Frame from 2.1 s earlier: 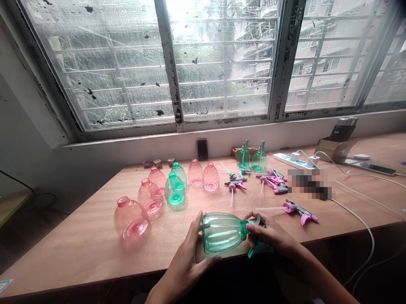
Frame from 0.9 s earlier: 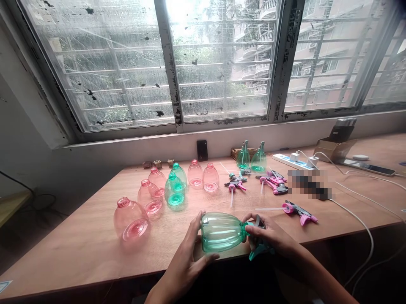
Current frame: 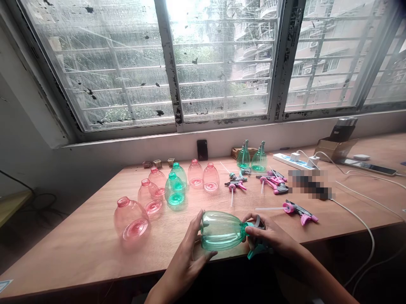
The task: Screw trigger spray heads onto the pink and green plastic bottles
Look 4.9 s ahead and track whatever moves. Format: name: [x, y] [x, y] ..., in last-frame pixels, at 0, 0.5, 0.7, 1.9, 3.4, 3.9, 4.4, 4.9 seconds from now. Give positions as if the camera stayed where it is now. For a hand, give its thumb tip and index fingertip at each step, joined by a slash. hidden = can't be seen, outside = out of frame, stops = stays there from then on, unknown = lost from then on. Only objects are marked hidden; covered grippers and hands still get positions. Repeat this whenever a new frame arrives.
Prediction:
right hand: [245, 229]/[243, 226] [245, 229]/[244, 226] [245, 229]/[243, 227] [245, 229]/[244, 228] [244, 228]/[244, 228] [244, 228]/[244, 228] [247, 216]/[244, 228] [248, 215]/[243, 226]

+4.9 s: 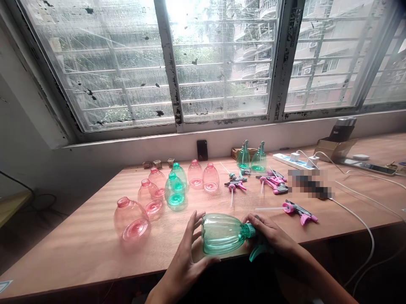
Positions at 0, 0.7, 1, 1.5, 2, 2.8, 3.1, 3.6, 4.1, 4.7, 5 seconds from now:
left hand: [216, 258]/[199, 213] [216, 256]/[202, 213] [211, 249]/[204, 214] [216, 257]/[202, 214] stops

